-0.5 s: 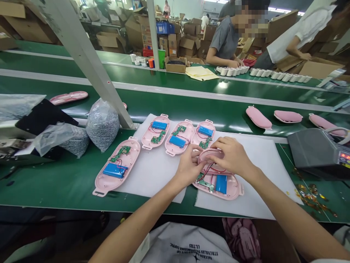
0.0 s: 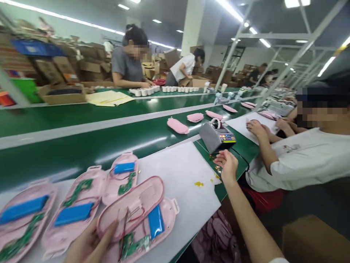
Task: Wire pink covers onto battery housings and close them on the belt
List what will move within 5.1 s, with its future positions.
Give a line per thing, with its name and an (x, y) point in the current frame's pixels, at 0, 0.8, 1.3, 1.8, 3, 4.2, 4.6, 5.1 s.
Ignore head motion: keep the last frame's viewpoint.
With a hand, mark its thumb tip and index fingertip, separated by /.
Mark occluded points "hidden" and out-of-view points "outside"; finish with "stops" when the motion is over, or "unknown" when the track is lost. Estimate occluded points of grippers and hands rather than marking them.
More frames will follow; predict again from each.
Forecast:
pink battery housing: (143, 232) (143, 232) (143, 232) (149, 249) (166, 141) stops
pink cover with wires: (131, 207) (130, 223) (138, 215) (150, 258) (167, 138) stops
pink battery housing: (120, 178) (120, 178) (120, 178) (120, 178) hidden (134, 227) (146, 224) (139, 234)
pink cover with wires: hidden hidden hidden hidden hidden (189, 190) (170, 193) (172, 195)
left hand: (117, 222)/(109, 232) (122, 233)/(125, 223) (119, 241)/(124, 230) outside/(143, 253) unknown
right hand: (219, 148)/(215, 152) (131, 221)/(132, 225) (125, 218)/(132, 209) outside/(139, 240) (239, 212)/(237, 216) (200, 183)/(198, 181) (167, 184)/(163, 179) (164, 185)/(167, 187)

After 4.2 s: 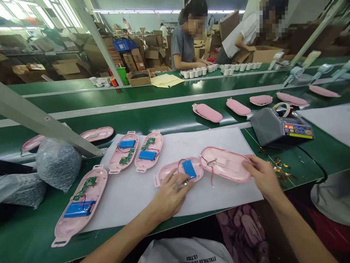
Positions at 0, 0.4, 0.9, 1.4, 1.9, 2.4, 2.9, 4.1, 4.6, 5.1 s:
pink battery housing: (179, 172) (187, 175) (183, 177) (182, 179) (184, 174) stops
pink cover with wires: (226, 164) (207, 161) (210, 163) (206, 163) (183, 161) (176, 161) (179, 161) (178, 152) (170, 159) (172, 162)
left hand: (186, 191)/(195, 181) (179, 183)/(184, 178) (175, 171)/(179, 174) (182, 179)/(184, 182) (168, 166)/(171, 166) (169, 160)/(164, 159) (171, 163)/(173, 157) (169, 157)/(166, 152) (167, 162)/(169, 154) (167, 165)/(171, 156)
right hand: (241, 162)/(238, 160) (206, 153)/(203, 149) (204, 152)/(205, 156) (201, 152)/(202, 156) (185, 151)/(183, 152) (173, 158)/(180, 156) (177, 155)/(182, 154) (294, 145)/(297, 146) (166, 155)/(167, 158) (169, 158)/(171, 161)

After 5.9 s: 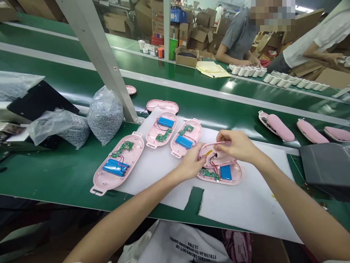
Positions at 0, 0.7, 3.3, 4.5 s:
pink cover with wires: (217, 154) (220, 160) (258, 116) (258, 116)
pink battery housing: (186, 138) (186, 138) (202, 167) (213, 174)
pink cover with wires: hidden hidden (307, 216) (223, 162)
left hand: (207, 156)/(211, 149) (217, 157)/(213, 156) (197, 153)/(193, 149) (206, 155)/(207, 155)
right hand: (215, 147)/(220, 144) (221, 153)/(225, 154) (319, 209)/(308, 210) (227, 152)/(211, 146)

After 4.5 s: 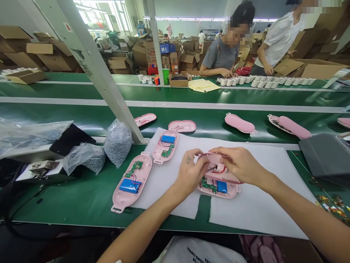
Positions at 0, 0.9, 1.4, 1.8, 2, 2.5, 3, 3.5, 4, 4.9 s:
pink battery housing: (218, 186) (218, 186) (218, 186) (218, 186) (218, 186) (218, 186) (214, 190) (228, 131) (244, 127) (244, 127)
pink cover with wires: (218, 166) (202, 157) (204, 157) (210, 162) (210, 162) (211, 160) (213, 183) (228, 129) (245, 125) (245, 125)
pink battery housing: (166, 146) (166, 146) (166, 146) (166, 146) (166, 146) (166, 146) (166, 146) (162, 150) (196, 177) (205, 179)
pink cover with wires: (182, 126) (182, 126) (182, 126) (182, 126) (182, 126) (182, 126) (182, 126) (182, 126) (198, 128) (246, 162)
left hand: (206, 163)/(207, 163) (201, 155)/(196, 154) (199, 157)/(196, 156) (202, 161)/(204, 157) (201, 161)/(203, 159) (200, 163)/(202, 161) (200, 187)/(219, 180) (168, 131)/(167, 132) (175, 178)/(182, 166) (194, 174)/(194, 173)
right hand: (223, 157)/(209, 154) outside/(340, 168) outside (205, 158)/(205, 161) (205, 159)/(206, 161) (205, 158)/(211, 152) (219, 201)/(211, 174) (229, 136)/(235, 128) (196, 127)/(194, 124) (238, 154)/(241, 157)

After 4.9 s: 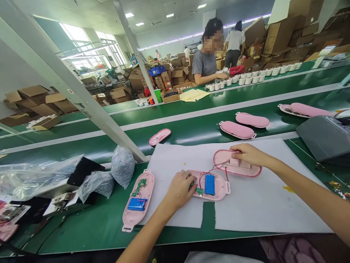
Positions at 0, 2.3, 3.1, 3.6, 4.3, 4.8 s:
pink cover with wires: (237, 163) hidden hidden hidden (195, 163) (182, 171)
right hand: (233, 155)/(236, 158) outside outside/(342, 156) outside/(347, 159) outside (189, 167)/(192, 168)

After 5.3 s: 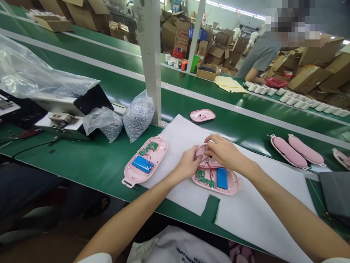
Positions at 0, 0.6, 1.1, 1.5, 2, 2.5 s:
pink battery housing: (216, 178) (216, 178) (210, 182) (236, 132) (249, 131) (249, 131)
pink cover with wires: (209, 156) (212, 155) (216, 178) (238, 129) (251, 127) (251, 127)
pink battery housing: (146, 161) (146, 161) (146, 161) (142, 162) (190, 173) (196, 177)
pink cover with wires: (203, 115) (203, 115) (203, 115) (203, 115) (208, 118) (246, 148)
left hand: (203, 155)/(206, 151) (202, 154)/(202, 150) (203, 183)/(219, 173) (142, 152)/(138, 149) (183, 174)/(163, 160) (187, 160)/(182, 165)
right hand: (207, 150)/(209, 152) (212, 144)/(215, 141) (210, 196)/(206, 160) (234, 139)/(242, 128) (206, 118)/(202, 114) (242, 142)/(237, 145)

